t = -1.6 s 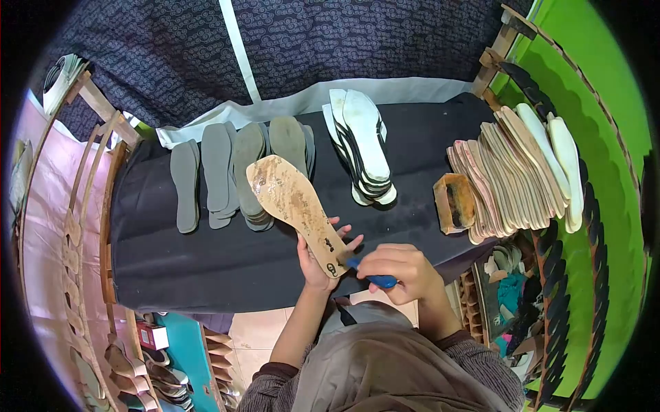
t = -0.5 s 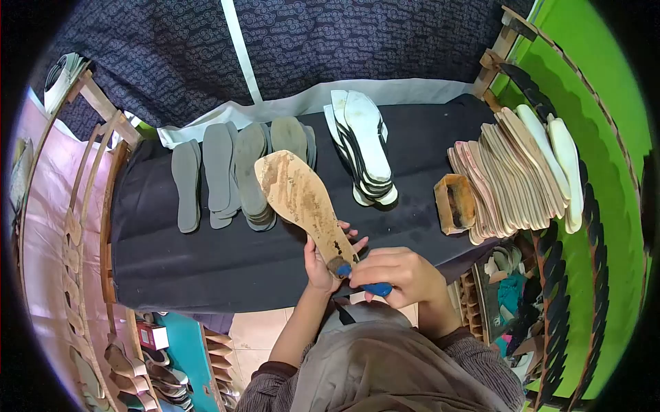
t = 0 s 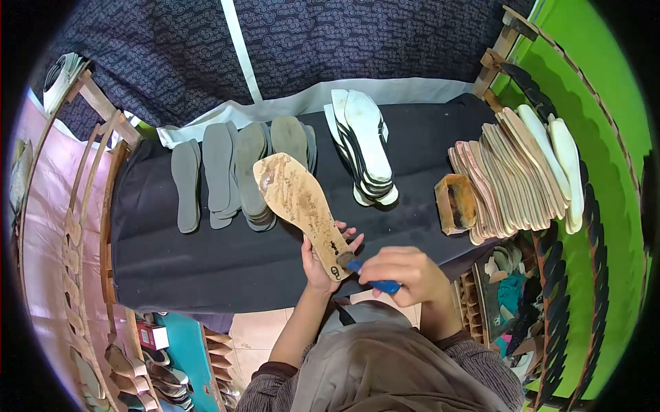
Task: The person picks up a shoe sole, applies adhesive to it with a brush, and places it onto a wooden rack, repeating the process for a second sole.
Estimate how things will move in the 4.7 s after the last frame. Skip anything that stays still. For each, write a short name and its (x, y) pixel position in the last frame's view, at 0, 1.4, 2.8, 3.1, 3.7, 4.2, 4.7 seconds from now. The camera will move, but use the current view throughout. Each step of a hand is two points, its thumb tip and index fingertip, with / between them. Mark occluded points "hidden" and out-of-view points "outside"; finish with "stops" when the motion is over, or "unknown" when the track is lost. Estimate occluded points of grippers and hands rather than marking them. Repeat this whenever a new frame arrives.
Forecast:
tan insole with black marks: (303, 211) (338, 205) (339, 201) (335, 199) (325, 209) (328, 208) (336, 209)
blue-handled glue brush: (369, 275) (361, 242) (357, 226) (358, 232) (374, 233) (382, 231) (386, 203)
left hand: (302, 234)/(334, 220) (329, 237)/(341, 217) (332, 236)/(340, 214) (326, 235)/(338, 217) (318, 233)/(330, 212) (319, 234)/(329, 213) (326, 236)/(338, 214)
right hand: (379, 283)/(370, 274) (363, 260)/(355, 244) (359, 231)/(354, 217) (361, 247)/(353, 238) (367, 247)/(367, 233) (378, 244)/(376, 230) (390, 216)/(383, 201)

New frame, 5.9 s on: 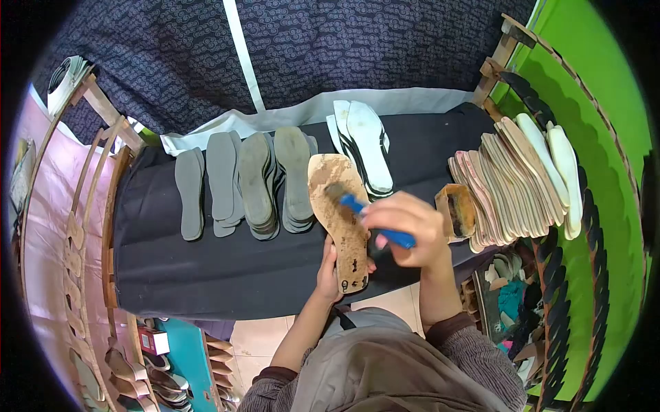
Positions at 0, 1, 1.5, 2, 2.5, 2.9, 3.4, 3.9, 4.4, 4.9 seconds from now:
tan insole with black marks: (341, 218) (324, 221) (239, 242) (112, 239) (75, 198) (77, 203) stops
blue-handled glue brush: (369, 216) (458, 226) stops
gray insole with tan underside: (190, 194) (190, 194) (190, 194) (190, 194) (190, 194) (190, 194) (190, 194) (190, 194) (180, 180) (323, 188)
left hand: (330, 245)/(340, 224) (314, 241)/(344, 227) (245, 271)/(257, 241) (126, 288)/(124, 271) (97, 290)/(101, 280) (105, 294)/(108, 285) (120, 270)/(125, 263) (202, 222)/(185, 205) (196, 219)/(174, 201) (312, 244)/(312, 192)
right hand: (371, 234)/(367, 220) (467, 241)/(458, 222) (310, 298)/(302, 249) (136, 275)/(129, 237) (81, 222)/(80, 197) (77, 219)/(79, 199) (106, 232)/(104, 213) (211, 247)/(208, 228) (299, 246)/(293, 225) (329, 262)/(319, 235)

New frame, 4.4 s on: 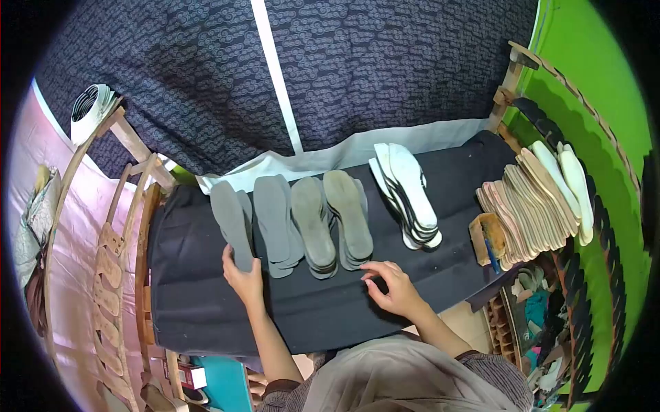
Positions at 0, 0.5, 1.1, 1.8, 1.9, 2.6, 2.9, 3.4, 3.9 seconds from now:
blue-handled glue brush: (490, 250) (490, 250) (492, 254) (507, 243) (511, 241) (420, 230) (416, 231) (422, 236) (416, 248)
gray insole with tan underside: (232, 224) (384, 230) (378, 242) (373, 242) (377, 244) (384, 247) (379, 246) (379, 246) (373, 245)
left hand: (255, 262)/(230, 245) (383, 279)/(376, 234) (364, 265)/(393, 253) (355, 260)/(391, 253) (360, 260)/(393, 252) (373, 266)/(374, 236) (367, 269)/(368, 240) (366, 267)/(364, 242) (360, 269)/(362, 242)
right hand: (371, 282)/(366, 265) (395, 294)/(389, 271) (487, 273)/(494, 251) (516, 246)/(520, 244) (520, 246)/(524, 243) (417, 262)/(424, 253) (413, 258)/(420, 248) (422, 258)/(429, 252) (416, 274)/(423, 265)

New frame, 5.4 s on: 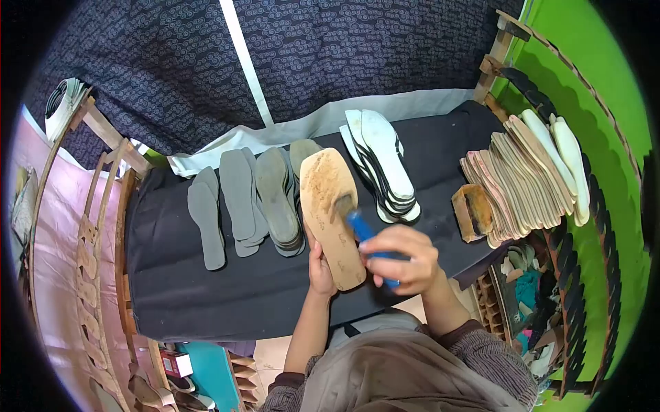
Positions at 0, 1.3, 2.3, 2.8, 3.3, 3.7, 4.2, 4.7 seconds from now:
blue-handled glue brush: (367, 240) (344, 267) (348, 244) (372, 264) (499, 205) (482, 211) (491, 210) (358, 279)
left hand: (314, 240)/(321, 216) (313, 246)/(308, 211) (312, 243)/(308, 214) (308, 241)/(316, 214) (307, 241)/(339, 222) (322, 241)/(357, 229) (322, 242)/(351, 226) (310, 240)/(343, 224)
right hand: (368, 275)/(373, 264) (356, 294)/(355, 291) (359, 275)/(358, 270) (380, 282)/(376, 272) (509, 206)/(510, 203) (486, 214)/(488, 207) (488, 223)/(493, 208) (373, 305)/(373, 302)

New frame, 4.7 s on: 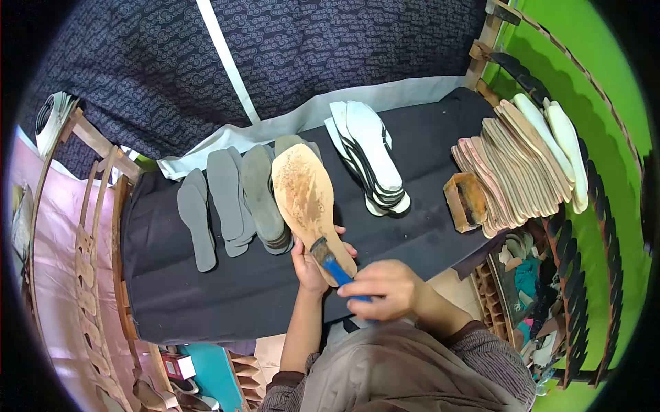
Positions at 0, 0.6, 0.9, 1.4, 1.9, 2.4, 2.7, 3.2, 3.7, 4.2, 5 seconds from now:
blue-handled glue brush: (341, 277) (331, 282) (329, 278) (347, 255) (363, 257) (370, 219) (381, 219) (381, 190) (383, 196) (364, 182) (334, 216)
gray insole with tan underside: (308, 211) (302, 214) (301, 215) (300, 214) (310, 213) (316, 214) (320, 215) (325, 216) stops
left hand: (295, 237)/(328, 219) (296, 236)/(332, 224) (289, 239)/(324, 223) (282, 241)/(304, 218) (295, 238)/(322, 217) (299, 241)/(338, 228) (302, 241)/(340, 228) (304, 243)/(339, 228) (306, 243)/(336, 226) (307, 243)/(334, 225) (305, 243)/(330, 222)
right hand: (358, 303)/(357, 300) (352, 306)/(341, 304) (351, 303)/(340, 302) (353, 287)/(353, 278) (368, 281)/(370, 266) (374, 254)/(379, 238) (389, 249)/(393, 230) (393, 212)/(394, 198) (394, 195)/(390, 186) (371, 201)/(375, 187) (346, 243)/(342, 236)

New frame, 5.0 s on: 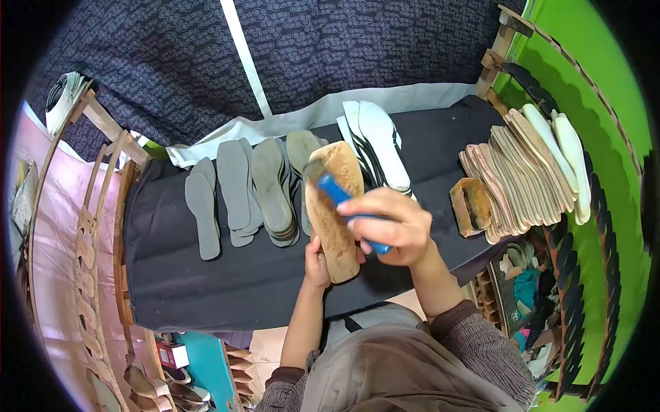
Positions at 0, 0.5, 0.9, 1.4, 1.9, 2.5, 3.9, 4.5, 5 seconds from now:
blue-handled glue brush: (348, 206) (341, 213) (339, 243) (336, 253) (342, 256) (349, 278) (355, 252) (339, 273) (344, 279)
gray insole with tan underside: (335, 210) (337, 210) (333, 208) (330, 208) (312, 207) (300, 207) (306, 209) (299, 211) (292, 209)
left hand: (313, 235)/(338, 216) (317, 237)/(330, 214) (314, 235)/(328, 214) (307, 234)/(334, 218) (296, 230)/(331, 217) (286, 229)/(316, 210) (290, 228)/(318, 203) (286, 231)/(313, 207) (281, 233)/(312, 208)
right hand: (357, 234)/(354, 226) (354, 250)/(349, 240) (359, 270)/(346, 264) (354, 281)/(342, 275) (357, 284)/(351, 277) (367, 294)/(355, 291) (365, 277)/(363, 267) (359, 292)/(350, 288) (361, 294)/(353, 291)

